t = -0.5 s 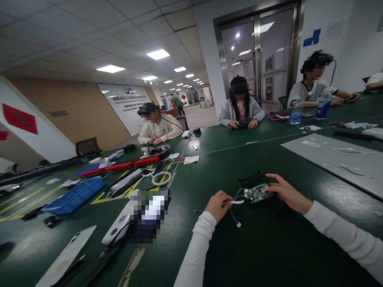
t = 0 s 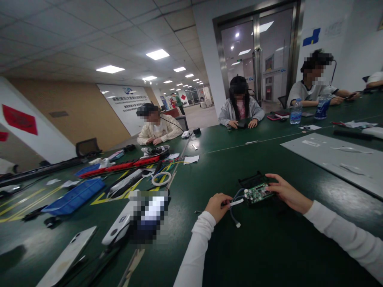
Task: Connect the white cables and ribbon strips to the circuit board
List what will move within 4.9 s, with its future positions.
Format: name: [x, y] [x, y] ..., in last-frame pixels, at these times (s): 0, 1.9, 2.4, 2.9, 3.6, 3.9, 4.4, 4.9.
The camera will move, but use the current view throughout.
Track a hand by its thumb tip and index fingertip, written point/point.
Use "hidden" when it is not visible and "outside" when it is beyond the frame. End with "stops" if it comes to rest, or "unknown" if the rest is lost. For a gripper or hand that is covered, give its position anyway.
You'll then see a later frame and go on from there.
circuit board in black frame: [257, 192] [261, 194] [261, 194] [265, 197] [260, 201] [252, 189] [250, 187] [262, 197]
large grey flat panel: [341, 162] hidden hidden [301, 169] [271, 199] stops
short wavy white cable: [236, 203] hidden [197, 194] stops
white ribbon strip: [353, 170] [353, 170] [353, 170] [353, 170] [353, 170] [294, 201] [295, 197] [299, 192]
left hand: [228, 206]/[233, 201] [208, 192]/[208, 187] [261, 213]/[247, 177] [261, 214]/[250, 174] [259, 223]/[246, 180] [254, 209]/[236, 176] [252, 206]/[232, 175] [263, 218]/[246, 180]

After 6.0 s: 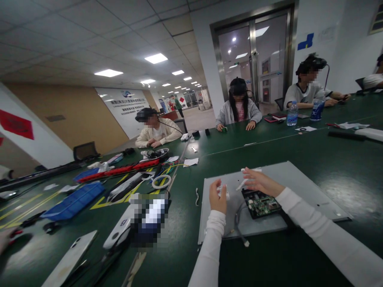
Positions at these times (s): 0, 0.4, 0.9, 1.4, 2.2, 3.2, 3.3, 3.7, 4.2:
circuit board in black frame: [262, 204] [262, 204] [262, 204] [262, 204] [262, 204] [262, 204] [262, 204] [263, 200] [260, 196]
white ribbon strip: [223, 191] [223, 190] [230, 188] [236, 189] [226, 196] [206, 191] stops
white ribbon strip: [242, 183] [247, 167] [249, 182] [251, 184] [260, 178] [279, 173] stops
left hand: [225, 186]/[221, 180] [226, 187]/[223, 181] [229, 186]/[231, 186] [232, 188]/[231, 188] [216, 193]/[218, 188] [229, 196]/[230, 188] [240, 202]/[237, 187] [260, 220]/[248, 185] [257, 212]/[245, 182]
right hand: [247, 170]/[243, 173] [252, 165]/[245, 169] [242, 186]/[233, 182] [244, 188]/[234, 184] [254, 180]/[246, 179] [273, 178]/[271, 179] [274, 180]/[271, 181] [272, 180]/[269, 182] [271, 177]/[268, 180]

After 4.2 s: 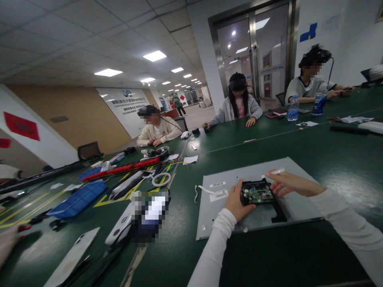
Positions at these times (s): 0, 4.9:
white ribbon strip: [275, 172] [241, 184]
left hand: [254, 209]/[243, 179] [240, 187]/[239, 187]

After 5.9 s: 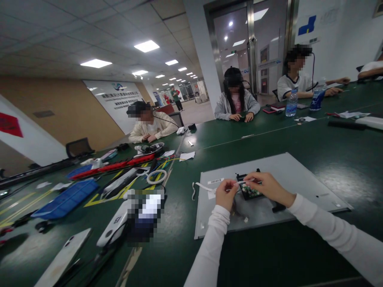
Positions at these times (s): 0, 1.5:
white ribbon strip: [240, 183] [233, 200]
left hand: [238, 185]/[236, 185] [226, 197]/[229, 195]
right hand: [249, 184]/[245, 182] [243, 206]/[240, 208]

